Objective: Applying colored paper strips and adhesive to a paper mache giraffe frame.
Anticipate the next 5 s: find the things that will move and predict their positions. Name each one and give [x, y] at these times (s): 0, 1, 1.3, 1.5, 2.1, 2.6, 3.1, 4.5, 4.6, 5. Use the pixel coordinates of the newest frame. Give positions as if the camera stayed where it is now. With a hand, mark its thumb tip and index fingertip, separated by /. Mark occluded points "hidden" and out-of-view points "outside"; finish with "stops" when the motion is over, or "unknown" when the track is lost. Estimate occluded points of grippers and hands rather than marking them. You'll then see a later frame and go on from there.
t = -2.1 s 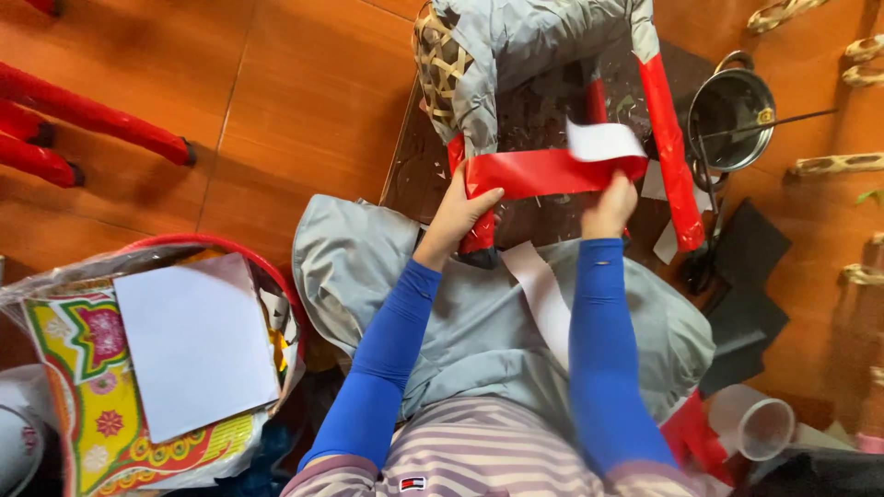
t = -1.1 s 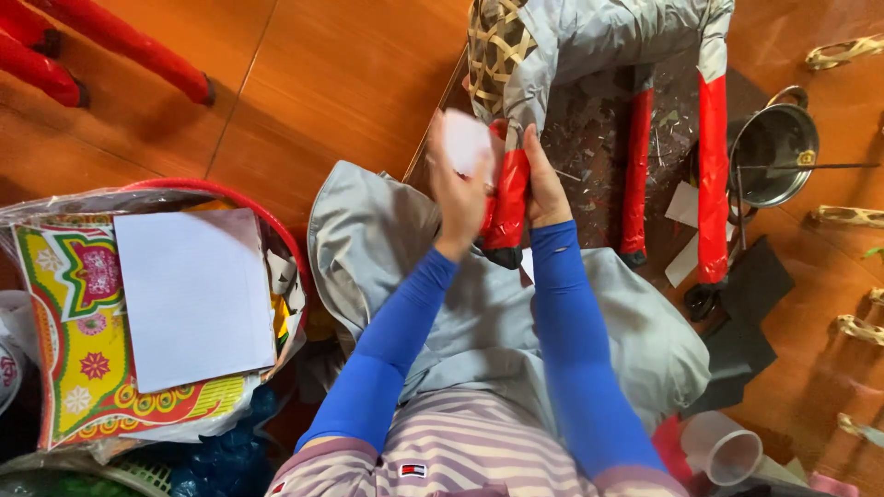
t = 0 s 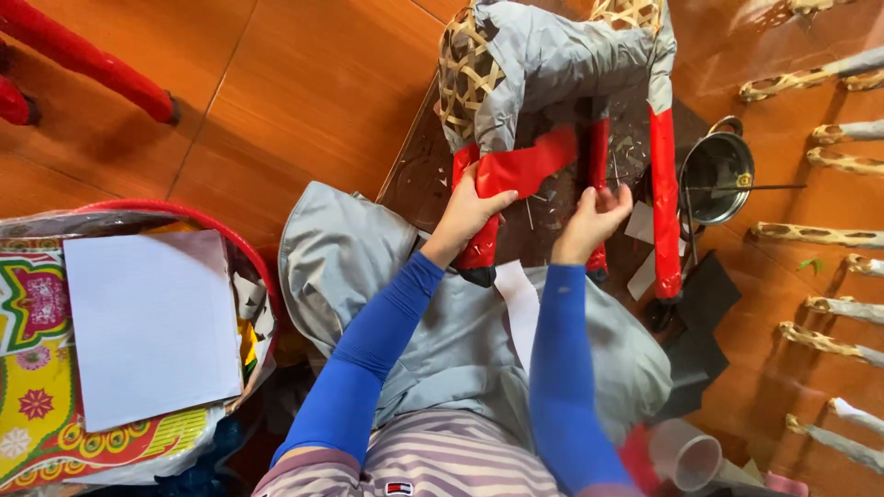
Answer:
paper mache giraffe frame with red legs: [546, 76] [559, 76] [578, 77] [581, 78] [628, 78] [628, 4] outside [523, 141] stops
red paper strip with white back: [525, 163] [480, 70] [518, 53] [501, 69] [537, 64] [651, 31] outside hidden hidden hidden
red paper strip with white back: [519, 306] [519, 306] [519, 306] [519, 306] [519, 306] [519, 306] [519, 306] [516, 320] [524, 327] [511, 325]
left hand: [515, 191]/[499, 160] [522, 123]/[480, 65] [511, 84]/[505, 27] [499, 80]/[497, 28] [485, 161]/[462, 121] [462, 176]/[438, 107] [438, 157]/[410, 89] [493, 315]/[527, 293] [482, 287]/[506, 276] [468, 254]/[479, 251]
right hand: [590, 190]/[612, 189] [510, 143]/[480, 135] [520, 141]/[471, 151] [526, 136]/[475, 151] [529, 196]/[531, 155] [578, 241]/[590, 170] [532, 216]/[536, 164] [536, 337]/[549, 311] [537, 353]/[543, 331] [539, 358]/[534, 351]

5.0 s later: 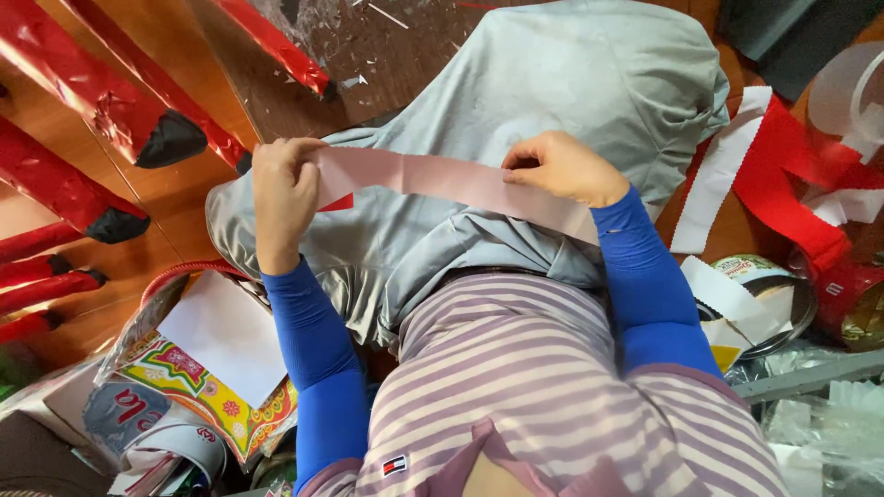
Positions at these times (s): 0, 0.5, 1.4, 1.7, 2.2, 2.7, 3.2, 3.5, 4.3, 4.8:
red paper strip with white back: [435, 177] [394, 125] [419, 179] [453, 178] [425, 159] outside outside outside outside outside
red paper strip with white back: hidden hidden hidden [439, 128] [420, 141] [399, 156] hidden hidden hidden hidden
thin glue brush: outside outside outside outside outside outside outside outside outside [421, 95]
left hand: [308, 163]/[321, 149] [462, 195]/[456, 178] [399, 161]/[406, 156] [392, 99]/[444, 112] [438, 136]/[434, 93] [388, 102]/[364, 50] [385, 72]/[381, 55] [389, 78]/[373, 58] [404, 81]/[397, 69] [402, 81]/[412, 77]
right hand: [508, 179]/[506, 174] [469, 184]/[477, 181] [433, 178]/[426, 154] [355, 352]/[363, 322] [349, 284]/[333, 263] outside outside outside outside [466, 143]/[445, 122]

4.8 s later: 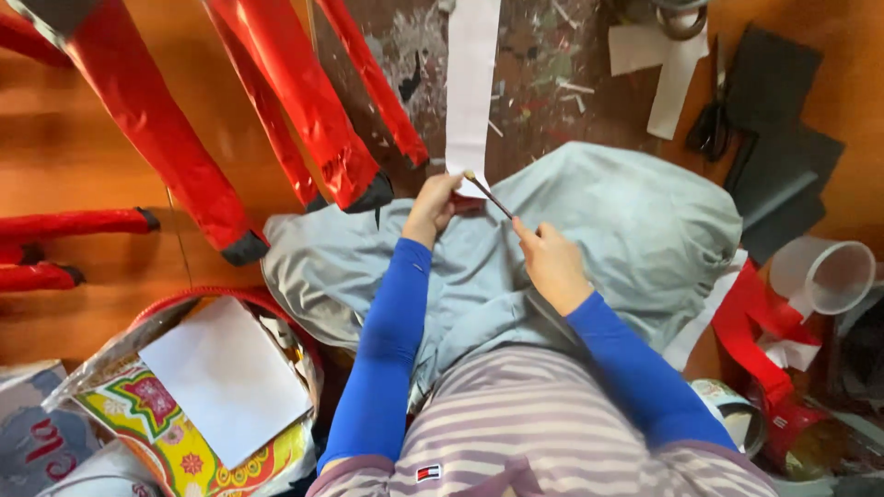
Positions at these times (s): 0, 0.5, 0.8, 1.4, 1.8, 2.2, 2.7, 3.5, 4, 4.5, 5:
paper mache giraffe frame with red legs: [262, 41] [262, 41] [262, 41] [262, 41] [262, 41] [262, 41] [262, 41] [262, 41] [262, 41] [262, 41] outside
red paper strip with white back: [471, 90] [467, 102] [476, 111] [476, 181] [467, 192] [414, 219] [264, 50] [277, 33] [243, 23] [231, 20] [236, 8]
red paper strip with white back: hidden hidden [463, 157] [499, 74] [427, 117] stops
thin glue brush: [493, 199] [513, 222] [509, 115] [607, 64] [666, 33] stops
left hand: [461, 180]/[470, 178] [449, 171]/[465, 168] [466, 194]/[477, 185] [469, 218]/[484, 213] [456, 217]/[461, 211] [367, 235]/[408, 205] [170, 148]/[177, 125] [149, 105]/[154, 89] [73, 146]/[84, 140] [97, 68]/[106, 50] [152, 57]/[133, 45]
right hand: [528, 247]/[513, 226] [545, 270]/[536, 246] [542, 173]/[529, 137] [587, 102]/[582, 64] [582, 135]/[586, 135] [418, 271]/[416, 265] [182, 99]/[177, 113] [230, 60]/[210, 67] outside outside outside/[191, 7]

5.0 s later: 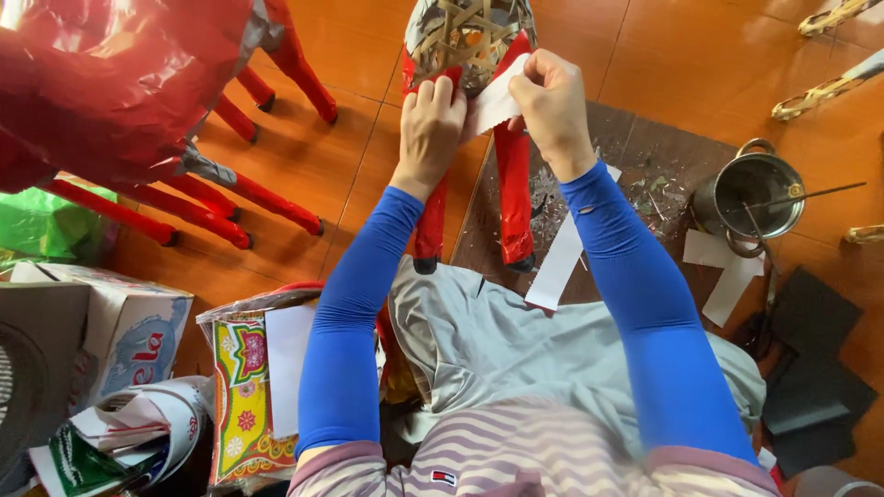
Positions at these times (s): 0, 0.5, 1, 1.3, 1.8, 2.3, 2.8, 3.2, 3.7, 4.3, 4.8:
paper mache giraffe frame with red legs: [472, 58] [484, 35] [493, 51] [489, 50] [488, 58] [485, 53] [480, 56] [479, 74] [494, 100] stops
red paper strip with white back: [517, 50] [517, 50] [517, 50] [517, 50] [517, 50] [517, 50] [517, 50] [529, 89] [494, 114] stops
red paper strip with white back: [490, 105] [443, 62] [441, 76] [436, 81] [437, 98] [437, 97] [433, 101] [432, 98] [408, 119] stops
red paper strip with white back: [561, 255] [561, 255] [561, 255] [561, 255] [561, 255] [561, 255] [561, 255] [561, 255] [586, 235] [578, 238] [558, 247]
thin glue brush: [757, 232] [757, 232] [757, 232] [757, 232] [757, 232] [757, 232] [757, 232] [757, 232] [757, 232] [757, 232] [726, 232]
left hand: [464, 104]/[459, 95] [441, 75]/[434, 70] [412, 70]/[416, 60] [408, 56]/[419, 58] [409, 54]/[417, 65] [389, 69]/[397, 50] [392, 87]/[396, 57] [455, 251]/[418, 192] [406, 273]/[418, 262] [541, 310]/[526, 293] [524, 306]/[524, 295]
right hand: [516, 75]/[521, 89] [456, 29]/[455, 47] [461, 93]/[476, 56] [464, 84]/[482, 64] [464, 88]/[472, 77] [459, 88]/[471, 73] [464, 94]/[461, 71] [514, 252]/[549, 200] [541, 291]/[549, 269] [619, 255]/[631, 226] [720, 272]/[730, 264]

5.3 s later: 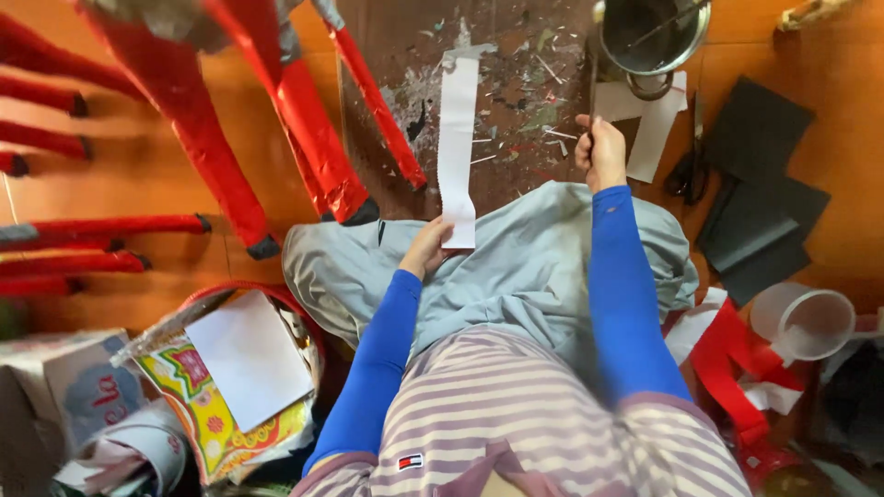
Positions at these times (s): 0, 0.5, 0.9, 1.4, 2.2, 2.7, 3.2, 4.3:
paper mache giraffe frame with red legs: [221, 28] [221, 28] [221, 28] [221, 28] [221, 28] [221, 28] [221, 28] [317, 60]
red paper strip with white back: [251, 30] [251, 30] [251, 30] [251, 30] [251, 30] [251, 30] [251, 30] [386, 93]
red paper strip with white back: [152, 62] [152, 62] [152, 62] [152, 62] [152, 62] [152, 62] [152, 62] [252, 112]
red paper strip with white back: [457, 149] [458, 158] [458, 157] [462, 166] [472, 220] [471, 215] [494, 194] [424, 149]
thin glue brush: [595, 66] [459, 100] [483, 223] [488, 268] [478, 158] [636, 67] [617, 153] [617, 153]
left hand: [452, 224]/[460, 213] [453, 231]/[462, 226] [456, 228]/[465, 222] [453, 212]/[464, 207] [463, 280]/[475, 274] [462, 260]/[474, 255] [470, 200]/[491, 205] [328, 243]/[388, 224]
right hand: [593, 119]/[574, 120] [495, 134]/[482, 119] [517, 260]/[504, 250] [525, 312]/[513, 288] [503, 204]/[495, 180] [637, 130]/[642, 108] [506, 226]/[499, 212] [418, 167]/[411, 162]

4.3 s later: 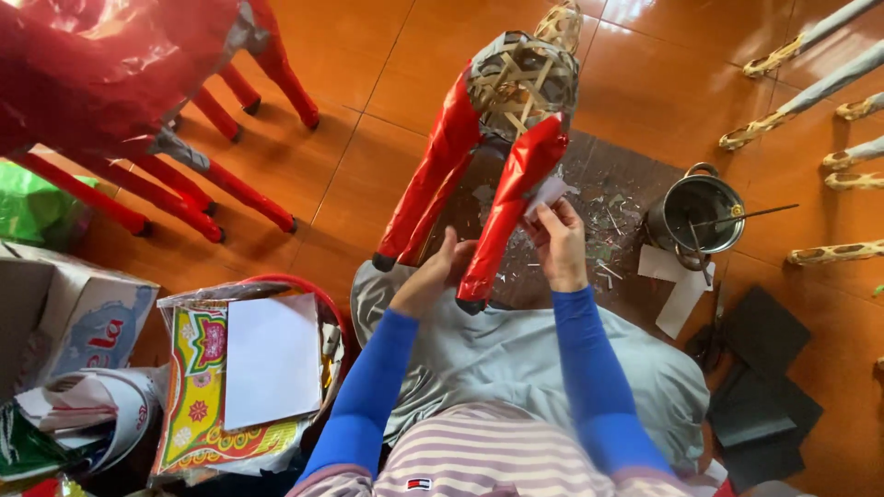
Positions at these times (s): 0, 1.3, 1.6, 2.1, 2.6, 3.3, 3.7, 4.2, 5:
paper mache giraffe frame with red legs: [511, 110] [500, 91] [500, 82] [510, 82] [498, 88] [496, 99] stops
red paper strip with white back: [536, 152] [544, 103] hidden hidden hidden hidden hidden hidden hidden
red paper strip with white back: [456, 121] [455, 97] stops
red paper strip with white back: [550, 196] [497, 124] [486, 118] [474, 129] [496, 128] [538, 127] [533, 128] [532, 126] [525, 127]
left hand: [453, 232]/[491, 243] [480, 134]/[495, 118] [471, 130]/[487, 111] [464, 133]/[481, 117] [512, 161]/[517, 146] [534, 178]/[548, 116] [535, 181]/[544, 116] [531, 181]/[539, 119] [512, 250]/[475, 182]
right hand: [543, 205]/[540, 199] [523, 131]/[515, 126] [508, 154]/[490, 137] [485, 171]/[507, 146] [558, 153]/[548, 141] [563, 133]/[557, 133] [559, 123]/[548, 126] [563, 103]/[557, 113] [513, 103]/[582, 65]

